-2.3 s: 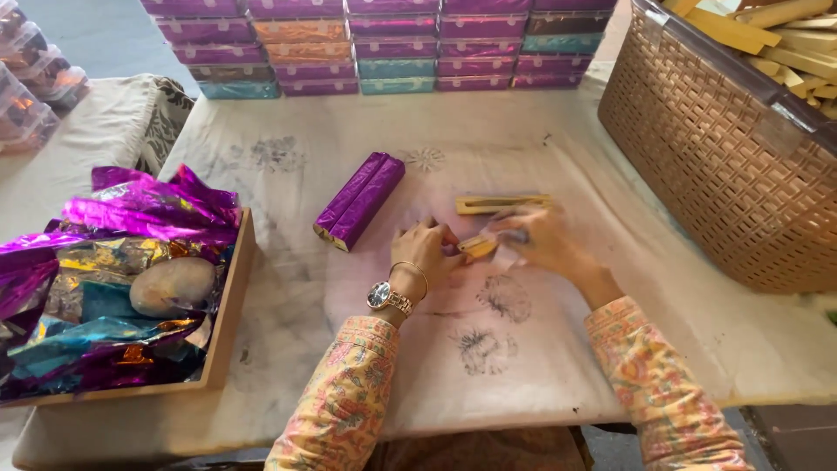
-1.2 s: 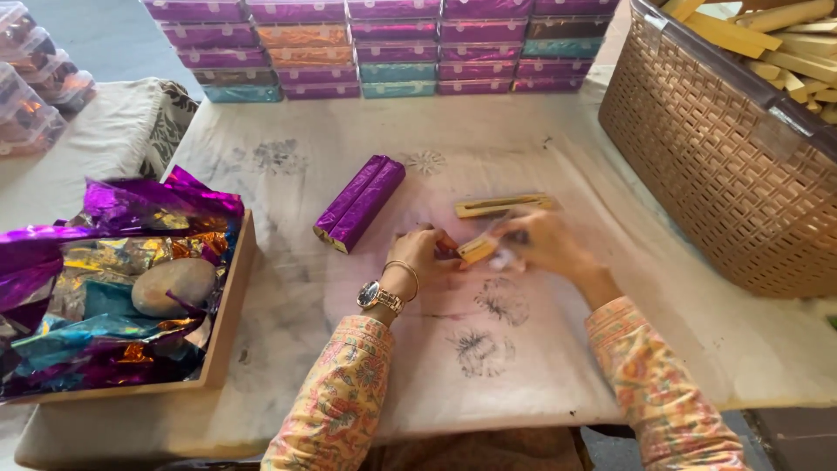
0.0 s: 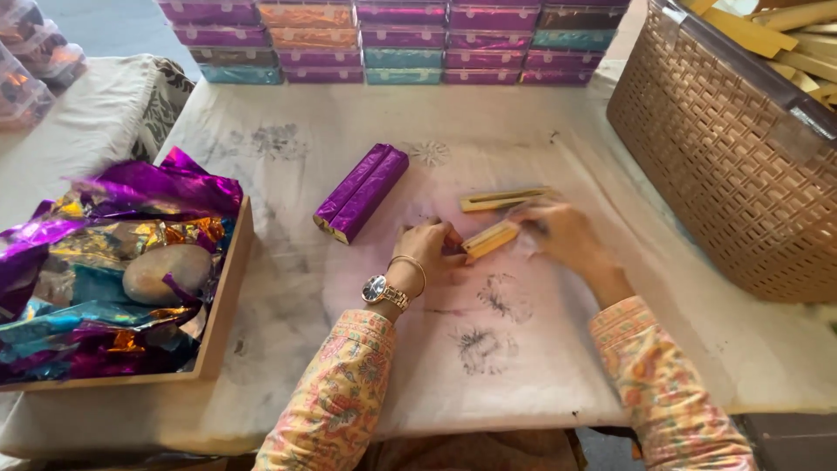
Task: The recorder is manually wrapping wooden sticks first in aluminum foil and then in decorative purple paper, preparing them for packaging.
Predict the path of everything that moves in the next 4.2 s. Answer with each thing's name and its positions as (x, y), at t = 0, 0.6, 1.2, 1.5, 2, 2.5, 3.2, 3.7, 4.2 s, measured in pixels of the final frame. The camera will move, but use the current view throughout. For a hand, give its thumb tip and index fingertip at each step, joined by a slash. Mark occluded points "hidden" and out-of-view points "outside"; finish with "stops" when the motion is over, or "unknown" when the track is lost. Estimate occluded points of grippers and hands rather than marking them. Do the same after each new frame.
small whitish cloth rag: (530, 237) (533, 232) (541, 226) (496, 257) (514, 239) (531, 227) (496, 253) (510, 241) (524, 228)
right hand: (517, 228)/(509, 218) (523, 219)/(520, 211) (536, 217)/(530, 203) (489, 255)/(473, 243) (513, 243)/(508, 234) (524, 229)/(517, 218) (496, 249)/(489, 239) (503, 240)/(496, 228) (522, 226)/(513, 216)

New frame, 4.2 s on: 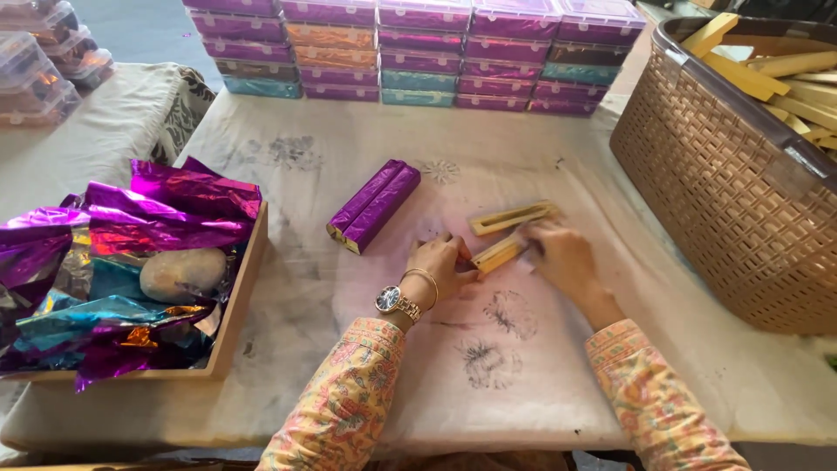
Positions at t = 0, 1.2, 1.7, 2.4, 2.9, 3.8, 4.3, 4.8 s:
small whitish cloth rag: (530, 246) (498, 270) (526, 254) (499, 267) (551, 253) (501, 261) (514, 254) (531, 232)
left hand: (476, 276)/(464, 264) (478, 278)/(463, 262) (478, 277)/(462, 262) (476, 275)/(464, 256) (474, 254)/(464, 248) (474, 271)/(468, 251) (473, 270)/(466, 249) (469, 265)/(461, 247)
right hand: (527, 244)/(519, 234) (493, 259)/(488, 250) (522, 251)/(515, 243) (497, 272)/(489, 267) (547, 270)/(542, 241) (507, 259)/(495, 240) (514, 255)/(500, 235) (533, 238)/(522, 219)

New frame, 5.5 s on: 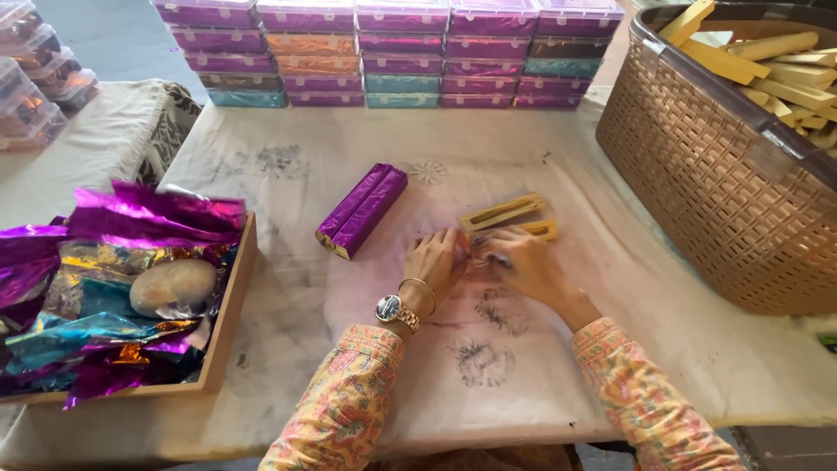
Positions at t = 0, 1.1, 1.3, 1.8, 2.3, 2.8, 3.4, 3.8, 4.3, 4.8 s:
small whitish cloth rag: (490, 258) (488, 252) (501, 253) (478, 260) (478, 259) (478, 258) (478, 256) (501, 248) (502, 240) (502, 237)
right hand: (495, 261)/(486, 250) (494, 254)/(485, 243) (495, 256)/(485, 245) (482, 263)/(475, 253) (483, 261)/(482, 249) (482, 259)/(478, 234) (479, 257)/(469, 240) (498, 249)/(488, 232) (506, 248)/(499, 229) (504, 246)/(498, 232)

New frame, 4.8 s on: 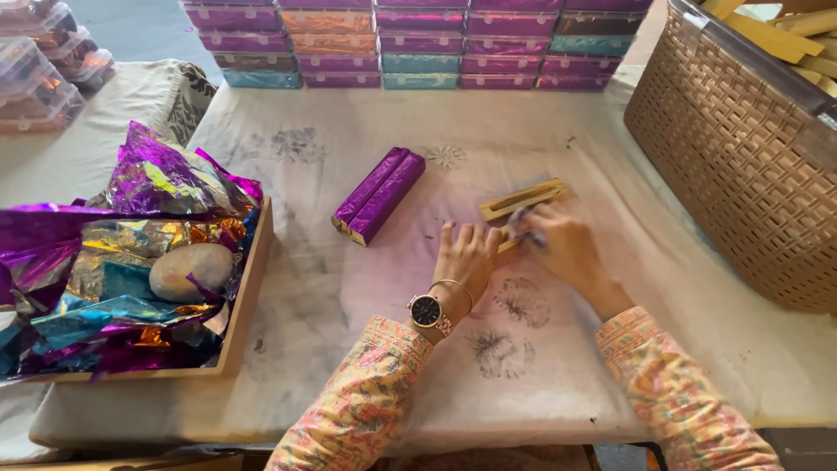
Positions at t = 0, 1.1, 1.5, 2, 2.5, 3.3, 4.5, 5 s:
small whitish cloth rag: (526, 228) (505, 248) (528, 233) (525, 228) (533, 228) (522, 240) (551, 226) (545, 216)
left hand: (482, 252)/(492, 232) (483, 259)/(480, 224) stops
right hand: (528, 237)/(522, 222) (509, 243)/(497, 227) (532, 236)/(520, 223) (528, 235)/(523, 223) (534, 235)/(531, 222) (519, 244)/(518, 235) (540, 231)/(541, 219) (543, 232)/(532, 218)

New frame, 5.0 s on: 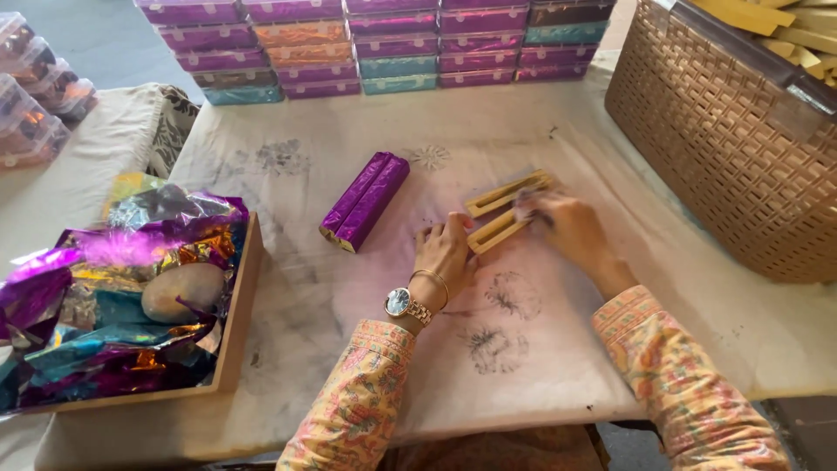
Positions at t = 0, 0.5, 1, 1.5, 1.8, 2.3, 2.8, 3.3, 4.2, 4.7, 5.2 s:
small whitish cloth rag: (530, 207) (507, 229) (497, 243) (489, 246) (524, 220) (509, 225) (535, 216) (549, 220) (494, 250) (531, 218) (539, 233)
left hand: (477, 257)/(467, 223) (475, 256)/(467, 222) (475, 259)/(468, 225) (476, 257)/(467, 225) (475, 253)/(471, 223) (472, 243)/(467, 223) (482, 263)/(474, 247) (481, 262)/(471, 246) (485, 270)/(466, 247) stops
right hand: (529, 223)/(517, 210) (506, 236)/(502, 225) (495, 246)/(495, 235) (494, 253)/(489, 237) (521, 240)/(519, 221) (501, 237)/(497, 220) (526, 232)/(519, 222) (541, 230)/(536, 221) (494, 259)/(480, 243) (531, 234)/(514, 223) (524, 238)/(511, 224)

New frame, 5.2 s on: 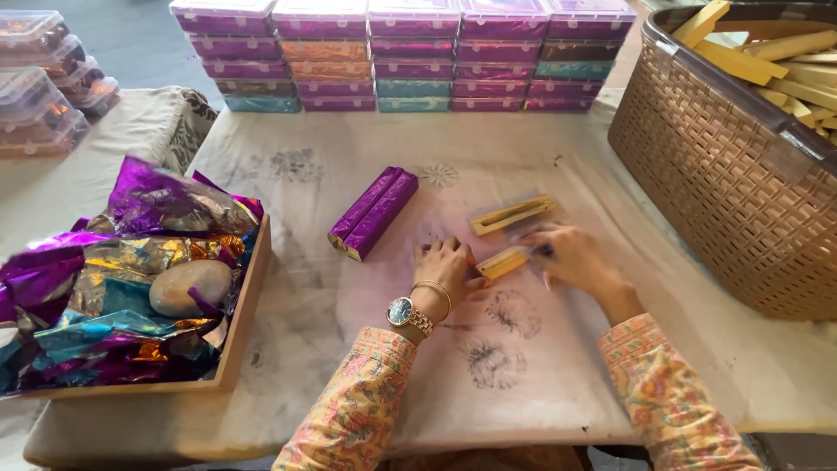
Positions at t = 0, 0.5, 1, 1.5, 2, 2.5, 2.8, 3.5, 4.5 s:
small whitish cloth rag: (541, 255) (511, 273) (507, 279) (492, 258) (536, 243) (534, 238) (496, 270) (490, 269) (534, 238)
right hand: (526, 259)/(515, 245) (501, 268)/(489, 257) (505, 274)/(495, 254) (504, 261)/(492, 245) (542, 250)/(526, 234) (534, 246)/(524, 236) (502, 267)/(493, 259) (495, 271)/(488, 259) (537, 247)/(528, 239)

